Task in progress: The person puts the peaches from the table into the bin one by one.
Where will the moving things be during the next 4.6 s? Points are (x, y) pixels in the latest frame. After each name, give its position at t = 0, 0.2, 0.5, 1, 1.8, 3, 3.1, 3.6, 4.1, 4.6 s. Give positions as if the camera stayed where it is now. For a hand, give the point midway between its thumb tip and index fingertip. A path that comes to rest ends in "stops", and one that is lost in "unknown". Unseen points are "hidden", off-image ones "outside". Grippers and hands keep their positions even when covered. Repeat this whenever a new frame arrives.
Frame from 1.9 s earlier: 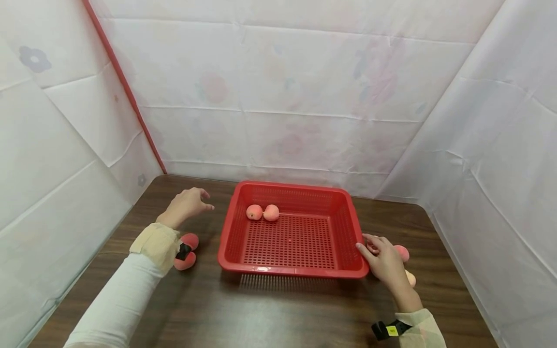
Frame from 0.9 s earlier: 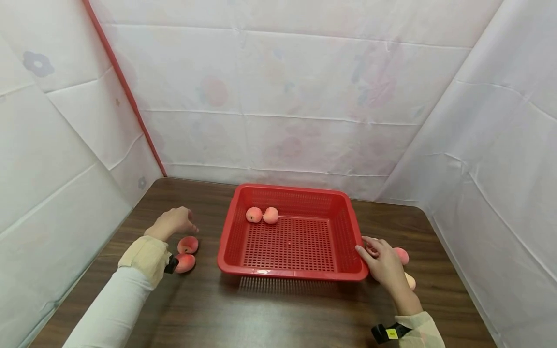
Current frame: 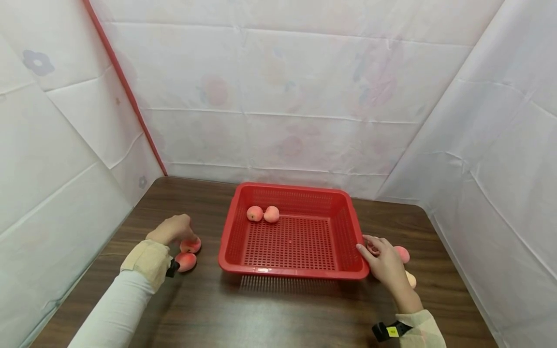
pink peach: (191, 245) (191, 245) (192, 245) (192, 241) (197, 223) (203, 203) (204, 202) (209, 195) (218, 190) (230, 186)
left hand: (184, 241) (184, 242) (187, 242) (186, 238) (190, 222) (195, 200) (196, 199) (201, 192) (211, 186) (223, 183)

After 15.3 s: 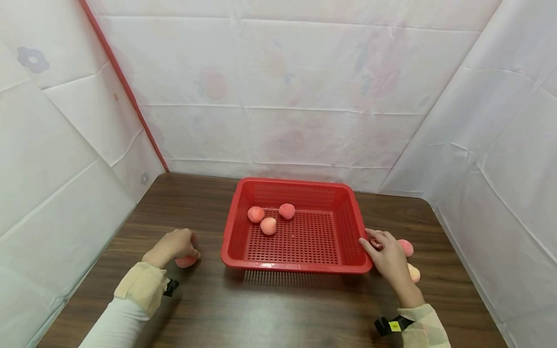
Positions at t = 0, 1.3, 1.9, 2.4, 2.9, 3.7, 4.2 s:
pink peach: (186, 258) (190, 242) (193, 226) (201, 212) (208, 198) (226, 186) (240, 180)
left hand: (187, 254) (186, 240) (189, 224) (196, 209) (202, 195) (221, 182) (236, 177)

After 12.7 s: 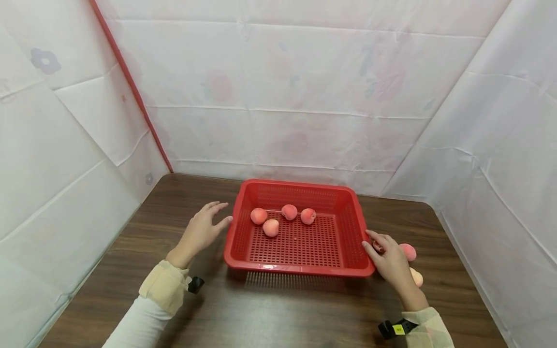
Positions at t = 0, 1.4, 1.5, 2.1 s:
right hand: (359, 238) (375, 235) (376, 237) (374, 240)

